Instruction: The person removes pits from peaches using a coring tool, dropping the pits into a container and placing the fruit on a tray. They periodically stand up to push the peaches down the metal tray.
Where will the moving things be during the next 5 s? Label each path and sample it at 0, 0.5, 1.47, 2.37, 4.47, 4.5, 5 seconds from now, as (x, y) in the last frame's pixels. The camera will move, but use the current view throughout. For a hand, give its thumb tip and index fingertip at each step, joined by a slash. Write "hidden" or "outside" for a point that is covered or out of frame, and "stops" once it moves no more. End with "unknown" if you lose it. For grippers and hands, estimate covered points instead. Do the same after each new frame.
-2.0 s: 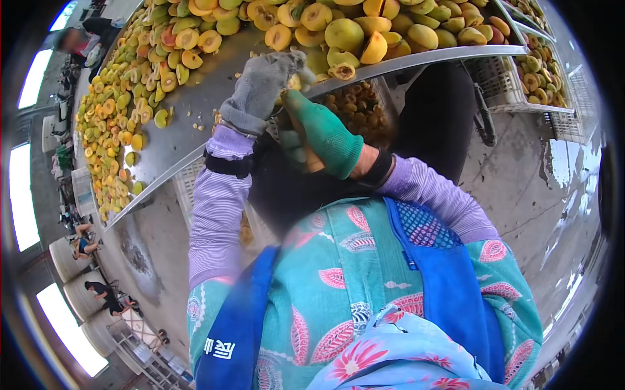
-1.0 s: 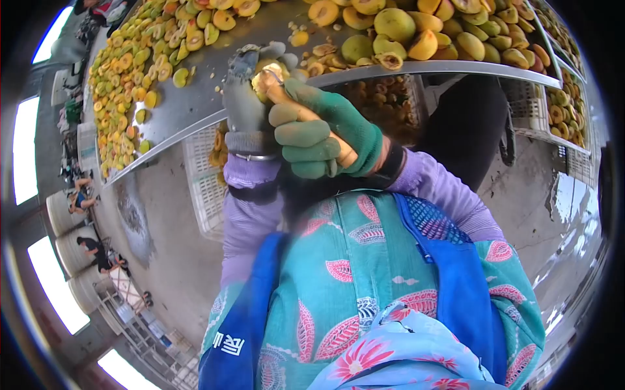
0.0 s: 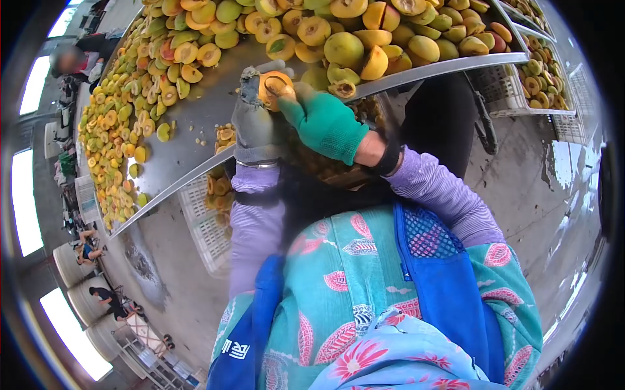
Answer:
wooden-handled coring tool: (288, 97) (288, 118) (310, 67) (307, 98) outside outside hidden
peach half with a leaf: (280, 46) (280, 46) (276, 46) (306, 80) hidden hidden hidden
left hand: (243, 72)/(276, 65) (250, 77)/(276, 77) (273, 51)/(277, 40) (320, 19)/(325, 17) outside outside outside
right hand: (281, 100)/(297, 106) (274, 122)/(280, 138) (306, 70)/(314, 85) (305, 96)/(301, 118) outside outside outside

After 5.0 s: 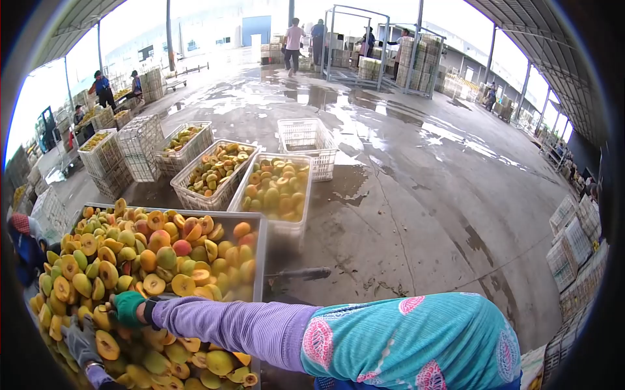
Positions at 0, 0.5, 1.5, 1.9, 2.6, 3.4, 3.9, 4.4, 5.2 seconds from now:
left hand: (84, 319)/(70, 320) outside unknown
right hand: (113, 313)/(116, 305) (157, 373)/(159, 365) outside outside outside outside outside outside outside

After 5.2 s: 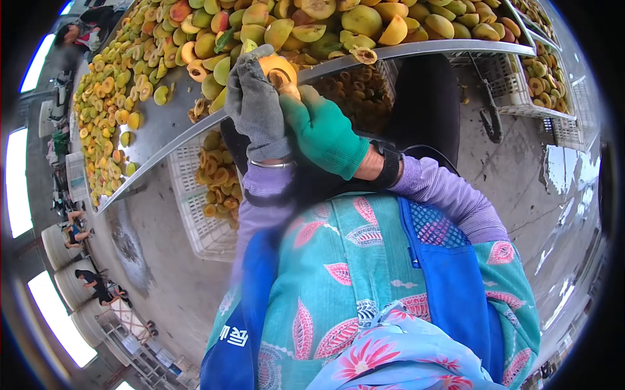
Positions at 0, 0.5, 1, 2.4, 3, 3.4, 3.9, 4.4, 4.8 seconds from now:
wooden-handled coring tool: (290, 95) (309, 142) (306, 130) (339, 126) (250, 87) (258, 83) (279, 94) (279, 91) (298, 139)
orange peach half: (277, 74) (289, 66) (299, 58) hidden hidden hidden hidden hidden hidden
yellow-orange peach half: hidden hidden hidden hidden (212, 90) (244, 84) (269, 86) (272, 75) (273, 70)
left hand: (241, 61)/(259, 50) (273, 44)/(286, 44) (293, 50)/(298, 31) (178, 131)/(179, 128) (225, 98)/(215, 75) (261, 79)/(245, 60) (255, 74)/(259, 66) (249, 63)/(266, 56) (250, 56)/(264, 53)
right hand: (283, 101)/(292, 103) (289, 83)/(278, 116) (291, 69)/(282, 105) (316, 96)/(315, 124) (245, 95)/(263, 94) (254, 90)/(270, 87) (272, 98)/(280, 103) (273, 91)/(275, 104) (269, 92)/(267, 110)

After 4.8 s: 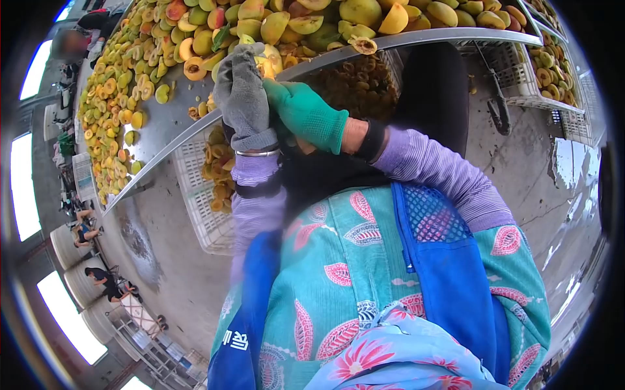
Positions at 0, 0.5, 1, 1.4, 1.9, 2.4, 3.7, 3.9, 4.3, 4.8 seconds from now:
wooden-handled coring tool: (296, 135) (294, 126) (300, 110) (293, 137) (268, 78) (258, 81) (291, 100) (245, 83) (261, 86) (270, 88)
yellow-orange peach half: (268, 64) (270, 61) (287, 67) (173, 148) hidden hidden hidden hidden hidden hidden
yellow-green peach half: (221, 71) (221, 71) (221, 71) (221, 71) (198, 70) (238, 77) hidden hidden hidden hidden
yellow-orange peach half: hidden hidden hidden (237, 74) (237, 74) hidden (216, 89) (221, 90) (248, 85) (260, 75)
left hand: (243, 52)/(258, 48) (253, 36)/(267, 37) (287, 42)/(308, 52) (156, 147)/(165, 128) (189, 68)/(197, 54) (230, 63)/(238, 53) (211, 82)/(208, 75) (216, 86)/(219, 79) (249, 80)/(247, 65) (247, 64)/(254, 55)
right hand: (264, 87)/(264, 106) (264, 81)/(264, 105) (272, 72)/(277, 96) (269, 112)/(275, 139) (256, 80)/(270, 96) (252, 89)/(271, 86) (271, 80)/(280, 105) (237, 93)/(258, 94) (255, 95)/(275, 94) (260, 92)/(266, 108)

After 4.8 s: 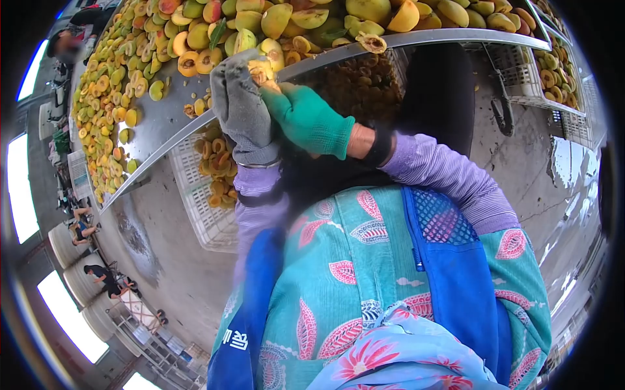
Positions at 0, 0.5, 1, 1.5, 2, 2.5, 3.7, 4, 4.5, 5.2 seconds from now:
wooden-handled coring tool: (272, 88) (297, 131) (311, 127) (296, 77) (291, 107) (282, 106) (267, 82) (289, 121) (297, 118) (276, 74)
yellow-orange peach half: (262, 74) (277, 66) (282, 58) (288, 66) (279, 46) (258, 58) hidden hidden hidden hidden
yellow peach half: hidden hidden hidden hidden hidden hidden (254, 70) (269, 64) (200, 106) hidden
left hand: (247, 63)/(254, 53) (261, 35)/(276, 41) (276, 35)/(284, 32) (283, 44)/(297, 47) (271, 30)/(286, 31) (246, 50)/(262, 52) (250, 64)/(246, 49) (253, 46)/(265, 44) (208, 92)/(218, 86) (255, 62)/(256, 49)
right hand: (262, 93)/(268, 109) (270, 76)/(268, 109) (276, 77)/(279, 108) (286, 77)/(290, 93) (270, 60)/(266, 92) (256, 76)/(268, 112) (255, 78)/(262, 99) (263, 78)/(264, 112) (277, 77)/(295, 115) (270, 81)/(289, 86)

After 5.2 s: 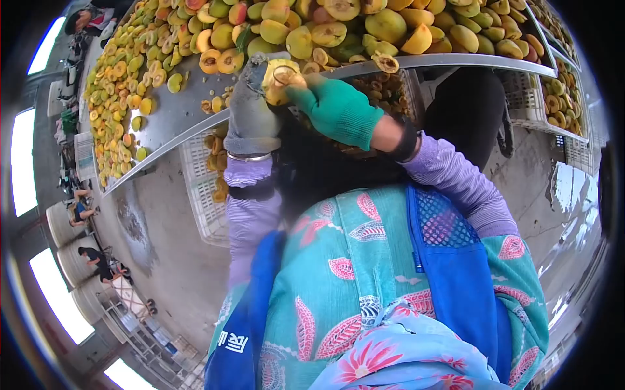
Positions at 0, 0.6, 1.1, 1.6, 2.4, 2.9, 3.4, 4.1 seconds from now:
wooden-handled coring tool: (298, 84) (329, 126) (323, 104) (343, 110) (295, 72) (302, 83) (319, 112) (334, 143)
yellow-green peach half: (280, 80) (305, 67) (305, 54) hidden hidden hidden hidden hidden
yellow-green peach half: hidden hidden hidden (262, 65) (277, 70) (295, 69) (312, 69) hidden
left hand: (280, 70)/(281, 58) (290, 53)/(301, 48) (289, 35)/(310, 38) (268, 74)/(264, 59) (276, 58)/(268, 47) (278, 45)/(284, 39) (321, 47)/(329, 58) (213, 81)/(198, 82)
right hand: (292, 90)/(308, 96) (303, 84)/(297, 117) (309, 65)/(314, 98) (326, 83)/(322, 105) (289, 83)/(305, 81) (293, 84)/(293, 92) (306, 75)/(307, 96) (315, 110)/(319, 136)

